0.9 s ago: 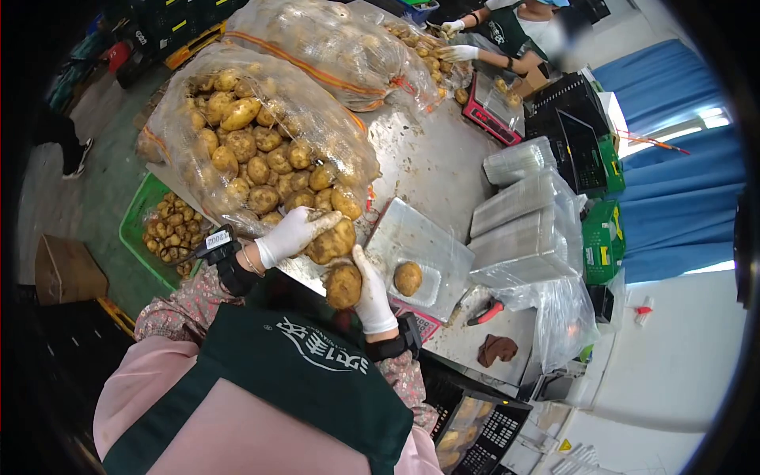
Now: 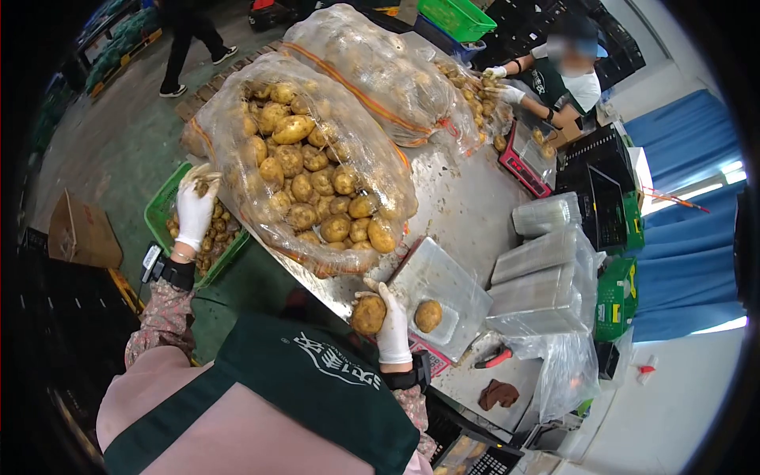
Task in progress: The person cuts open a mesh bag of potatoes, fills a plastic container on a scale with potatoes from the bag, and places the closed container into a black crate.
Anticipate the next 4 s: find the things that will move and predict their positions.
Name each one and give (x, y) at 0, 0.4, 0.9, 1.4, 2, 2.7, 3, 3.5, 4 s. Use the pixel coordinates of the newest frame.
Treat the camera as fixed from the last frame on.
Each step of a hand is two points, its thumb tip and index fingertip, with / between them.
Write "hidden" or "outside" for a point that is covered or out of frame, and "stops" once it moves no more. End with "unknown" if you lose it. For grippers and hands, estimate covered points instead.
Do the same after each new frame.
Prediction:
round brown potato: (368, 315) (366, 315) (363, 311) (449, 335) stops
smooth oval yellow potato: hidden hidden (352, 264) (467, 306) (455, 311) stops
dark brown potato: hidden hidden hidden hidden (342, 196) (410, 294) (435, 319) (485, 346) (485, 346)
left hand: (216, 184)/(213, 171) (280, 180)/(269, 158) (345, 265)/(348, 242) (301, 194)/(307, 173) (320, 198)/(319, 173) (382, 261)/(387, 274) (403, 287)/(400, 302) (415, 295)/(422, 278) (428, 333)/(444, 301)
right hand: (385, 287)/(366, 282) (385, 288)/(367, 284) (381, 276)/(356, 271) (466, 314)/(470, 304) (481, 332)/(480, 323) (386, 308)/(412, 287) (402, 320)/(424, 306) (455, 357)/(472, 356) (454, 338)/(472, 333)

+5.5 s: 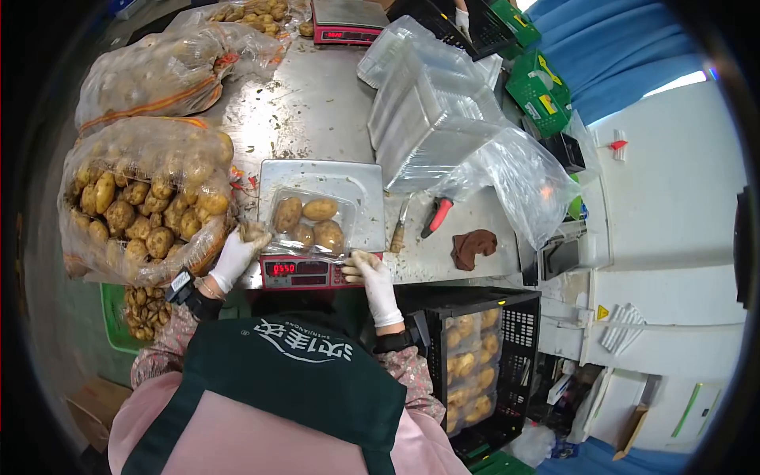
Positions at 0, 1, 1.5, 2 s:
round brown potato: (329, 235) (380, 297) hidden hidden
smooth oval yellow potato: (319, 209) (409, 272) hidden hidden
dark brown potato: (302, 236) (396, 288) hidden hidden
clear plastic clamshell container: (309, 223) (382, 266) (487, 368) (461, 431)
left hand: (265, 235)/(260, 223) (322, 204)/(342, 186) (466, 152)/(470, 124) (465, 121)/(449, 114)
right hand: (358, 255)/(354, 253) (453, 302)/(429, 291) (490, 394)/(488, 380) (464, 443)/(454, 437)

